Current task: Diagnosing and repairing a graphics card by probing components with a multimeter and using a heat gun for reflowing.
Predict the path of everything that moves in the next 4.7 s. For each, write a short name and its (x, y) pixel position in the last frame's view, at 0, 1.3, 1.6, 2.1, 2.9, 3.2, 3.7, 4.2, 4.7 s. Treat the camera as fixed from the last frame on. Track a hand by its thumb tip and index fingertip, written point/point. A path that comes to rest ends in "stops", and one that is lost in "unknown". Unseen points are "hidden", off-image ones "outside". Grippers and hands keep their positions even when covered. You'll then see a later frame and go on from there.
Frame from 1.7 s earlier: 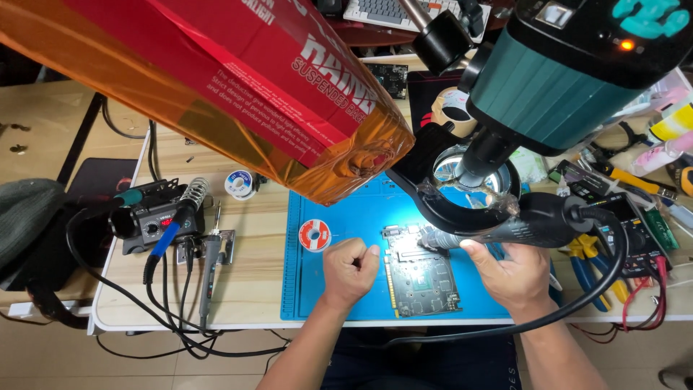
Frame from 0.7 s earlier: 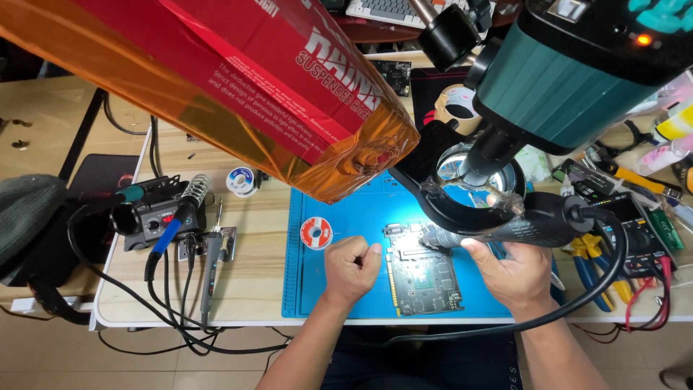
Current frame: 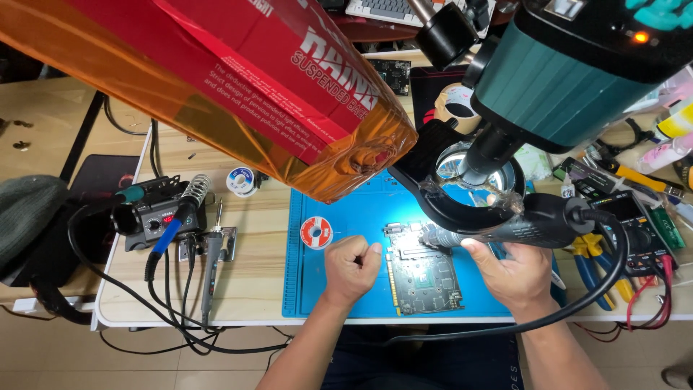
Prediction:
black heat gun: (518, 226) (517, 227) (517, 227) (518, 227) (516, 226) (519, 228) (584, 290) (590, 361) (427, 362)
left hand: (377, 242)/(356, 269) (378, 242)/(356, 269) (377, 242)/(357, 270) (378, 242)/(357, 270) (378, 241)/(357, 269) (378, 241)/(357, 268) (380, 246)/(361, 270) (471, 306)/(471, 297) (430, 327)/(436, 298)
right hand: (465, 232)/(482, 222) (465, 232)/(483, 221) (466, 233)/(483, 223) (470, 235)/(484, 225) (466, 233)/(481, 223) (467, 233)/(482, 225) (515, 272)/(549, 244) (541, 318)/(587, 318) (463, 361)/(471, 300)

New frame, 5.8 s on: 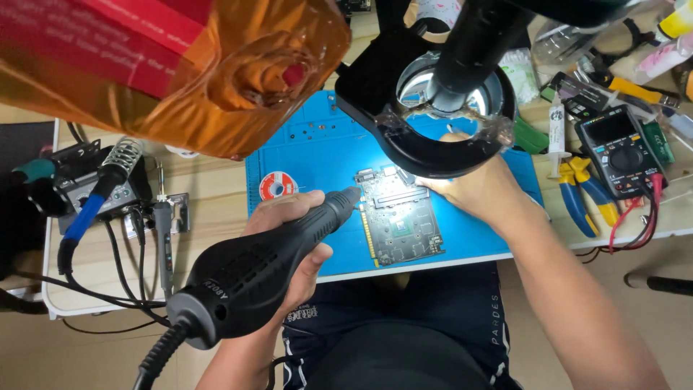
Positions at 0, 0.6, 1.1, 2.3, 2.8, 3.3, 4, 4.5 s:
black heat gun: (263, 263) (259, 259) (276, 261) (312, 297) (303, 326) (288, 314) (242, 260) (322, 221)
metal tweezers: (485, 187) (485, 187) (485, 187) (485, 187) (485, 187) (485, 187) (472, 180) hidden
left hand: (334, 244)/(314, 207) (330, 241)/(309, 208) (344, 248)/(325, 209) (369, 272)/(347, 234) unknown
right hand: (420, 168)/(439, 168) (410, 163)/(427, 164) (405, 161)/(432, 165) (392, 274)/(408, 243) (330, 288)/(325, 272) (321, 271)/(314, 261) (472, 191)/(481, 169) (470, 178)/(468, 163)

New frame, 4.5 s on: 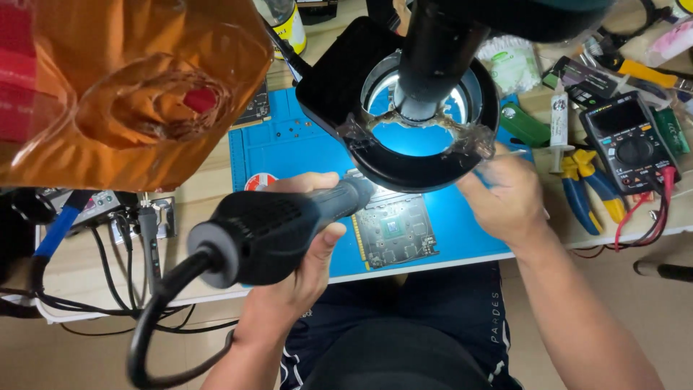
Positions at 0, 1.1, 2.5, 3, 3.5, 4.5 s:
black heat gun: (284, 225) (316, 200) (339, 198) (342, 197) stops
left hand: (337, 227)/(332, 186) (359, 210)/(344, 180) (369, 212)/(353, 186) (366, 209)/(359, 188) (365, 210)/(357, 183) (369, 208)/(360, 183)
right hand: (455, 169)/(454, 153) (443, 99)/(440, 83) (395, 156)/(392, 121) (397, 167)/(390, 132) (396, 166)/(393, 130) (401, 165)/(397, 131)

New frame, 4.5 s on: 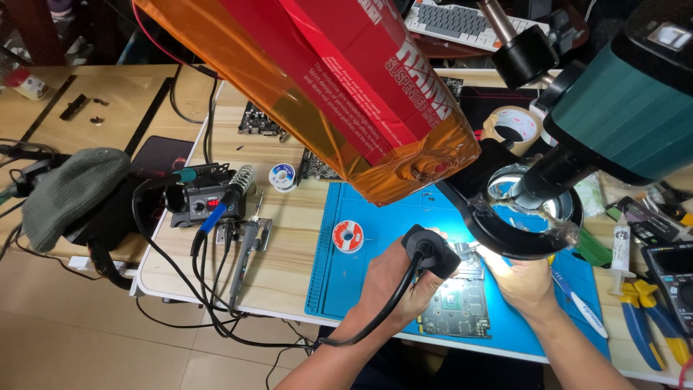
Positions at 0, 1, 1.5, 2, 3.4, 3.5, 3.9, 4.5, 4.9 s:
black heat gun: (432, 252) (429, 254) (427, 253) (427, 256) (423, 253) (421, 255) (409, 252) (417, 243) (419, 237)
left hand: (452, 264)/(444, 245) (450, 269)/(439, 246) (450, 268)/(438, 250) (452, 272)/(438, 250) (451, 272)/(438, 241) (451, 272)/(439, 244) (446, 265)/(433, 251) (449, 258)/(437, 239) (450, 257)/(435, 232)
right hand: (474, 243)/(477, 215) (477, 245)/(483, 220) (480, 245)/(490, 222) (478, 245)/(488, 221) (479, 245)/(487, 222) (480, 244)/(486, 224) (480, 234)/(488, 239) (487, 236)/(494, 239) (489, 237)/(495, 244)

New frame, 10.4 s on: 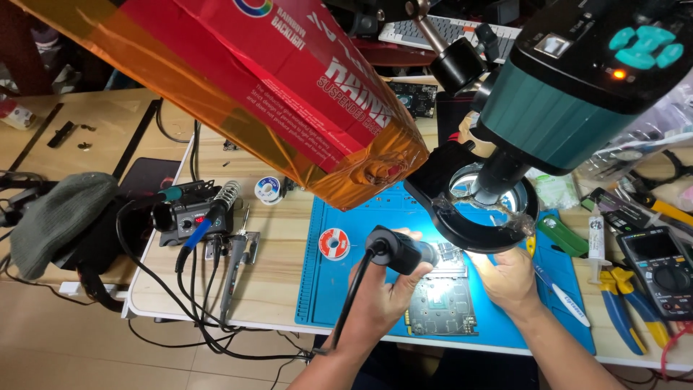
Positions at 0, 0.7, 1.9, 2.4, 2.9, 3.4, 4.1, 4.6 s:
black heat gun: (398, 250) (391, 248) (398, 238) (394, 236) (398, 240) (402, 240) stops
left hand: (427, 270)/(409, 240) (423, 266)/(405, 241) (427, 258)/(411, 231) (426, 255)/(407, 229) (426, 261)/(410, 230) (429, 262)/(413, 231) stops
right hand: (468, 247)/(468, 234) (469, 243)/(481, 249) (475, 234)/(482, 242) (492, 234)/(495, 242) (479, 240)/(484, 243) (473, 243)/(475, 230) stops

